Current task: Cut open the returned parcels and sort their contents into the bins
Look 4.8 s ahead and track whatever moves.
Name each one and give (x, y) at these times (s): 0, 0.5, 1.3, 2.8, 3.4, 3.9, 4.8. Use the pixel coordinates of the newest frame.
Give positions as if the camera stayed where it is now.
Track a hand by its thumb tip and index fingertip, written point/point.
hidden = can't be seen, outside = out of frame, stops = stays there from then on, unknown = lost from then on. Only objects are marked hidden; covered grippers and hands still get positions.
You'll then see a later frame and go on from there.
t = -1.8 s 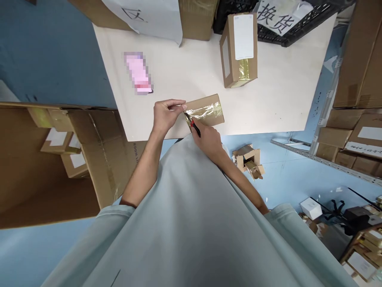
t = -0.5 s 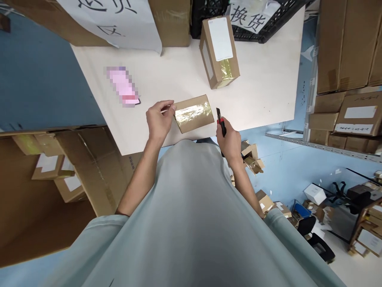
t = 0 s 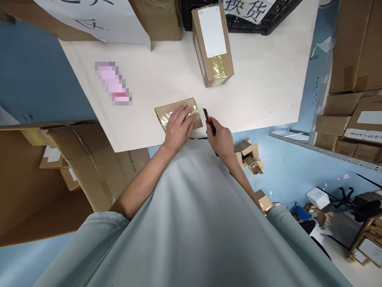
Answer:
small taped cardboard box: (178, 116) (176, 115) (178, 117) (166, 116) (183, 117) (182, 115) (185, 112)
red and black utility knife: (210, 122) (203, 119) (201, 122) hidden (197, 116) (176, 122) (174, 120)
left hand: (198, 120)/(200, 114) (197, 120)/(196, 112) (194, 119)/(198, 113) (147, 129)/(145, 121) (166, 124)/(165, 116) stops

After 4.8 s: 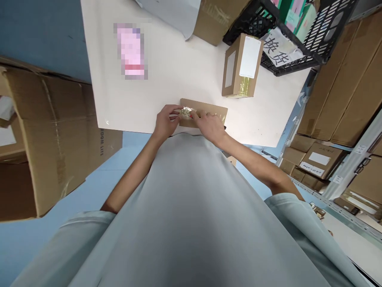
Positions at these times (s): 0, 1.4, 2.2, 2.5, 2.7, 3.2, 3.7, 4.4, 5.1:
small taped cardboard box: (203, 113) (205, 118) (195, 115) (200, 114) (202, 117) (203, 118) stops
red and black utility knife: (192, 116) (227, 124) (223, 121) (223, 121) (224, 121) (218, 124) (193, 127) (190, 131) (192, 141)
left hand: (182, 116)/(182, 108) (187, 117)/(185, 109) (175, 117)/(174, 101) (186, 121)/(185, 103) (185, 123)/(187, 109) (190, 110)/(191, 104) (192, 111)/(192, 106) stops
right hand: (200, 120)/(194, 113) (229, 124)/(224, 123) (222, 120)/(215, 121) unknown

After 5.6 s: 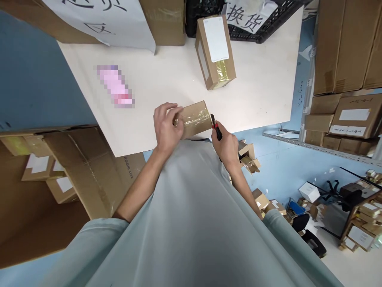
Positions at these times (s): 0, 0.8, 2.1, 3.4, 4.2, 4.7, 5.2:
small taped cardboard box: (193, 120) (188, 115) (192, 119) (192, 118) (179, 123) (168, 126) (177, 117)
red and black utility knife: (217, 128) (213, 118) (214, 126) (214, 125) (225, 107) (225, 111) (225, 111)
left hand: (181, 116)/(185, 110) (206, 120)/(207, 115) (207, 121)/(210, 119) (207, 122)/(207, 117) (172, 134)/(169, 120) (147, 137)/(143, 126) (153, 128)/(155, 126)
right hand: (215, 131)/(214, 122) (213, 122)/(211, 113) (214, 129)/(216, 120) (216, 132)/(216, 126) (225, 112)/(227, 103) (192, 110)/(192, 118) (200, 109)/(199, 110)

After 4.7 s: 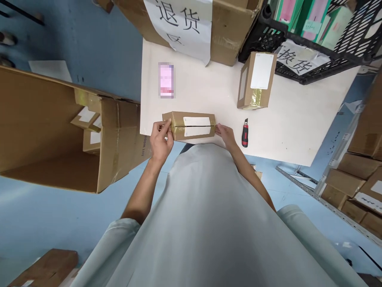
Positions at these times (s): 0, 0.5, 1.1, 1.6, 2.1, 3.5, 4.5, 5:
small taped cardboard box: (191, 126) (202, 122) (202, 123) (203, 121) (199, 127) (201, 121) (202, 124) (202, 124)
left hand: (171, 129)/(172, 119) (179, 123)/(181, 122) (183, 138)/(184, 121) (190, 135)/(194, 124) (184, 135)/(180, 120) (203, 127)/(202, 108) (204, 123)/(206, 124) (202, 122)/(209, 114)
right hand: (217, 121)/(213, 127) (224, 123)/(223, 123) (219, 119)/(224, 107) (211, 124)/(221, 107) (229, 132)/(234, 123) (214, 138)/(220, 113) (205, 127)/(209, 129) (208, 130)/(209, 131)

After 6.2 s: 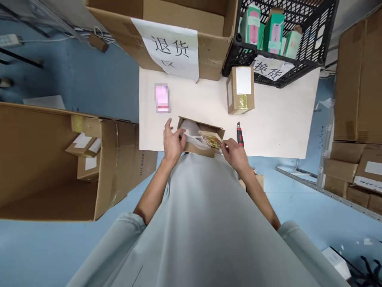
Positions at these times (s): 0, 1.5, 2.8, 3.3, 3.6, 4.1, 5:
small taped cardboard box: (200, 138) (215, 118) stops
colorful flat packet with blue back: (212, 140) (249, 117) (241, 119) (252, 122) (254, 128) (253, 123) (257, 129)
translucent plastic bag: (195, 136) (219, 115) stops
left hand: (183, 135)/(186, 131) (253, 129)/(236, 124) (242, 130)/(234, 123) (247, 137)/(245, 124) (244, 134)/(234, 121) (244, 131)/(239, 124) (254, 140)/(242, 130)
right hand: (222, 145)/(220, 147) (267, 131)/(264, 126) (257, 131)/(254, 122) (263, 127)/(253, 123) (277, 130)/(259, 127) (273, 125)/(269, 117) (275, 131)/(259, 126)

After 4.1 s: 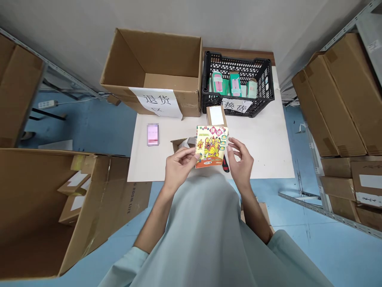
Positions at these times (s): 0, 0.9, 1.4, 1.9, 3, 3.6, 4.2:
colorful flat packet with blue back: (211, 147) (214, 152) (213, 149) (213, 148) (215, 152) (210, 157) (210, 150)
left hand: (201, 154)/(200, 149) (206, 160)/(202, 153) (206, 158)/(201, 151) (213, 162)/(213, 154) (203, 157)/(198, 149) (200, 156)/(196, 157) (197, 153)/(196, 151)
right hand: (226, 147)/(225, 141) (225, 151)/(219, 149) (228, 150)/(226, 143) (219, 152)/(215, 149) (225, 156)/(220, 147) (225, 156)/(218, 158) (227, 152)/(220, 151)

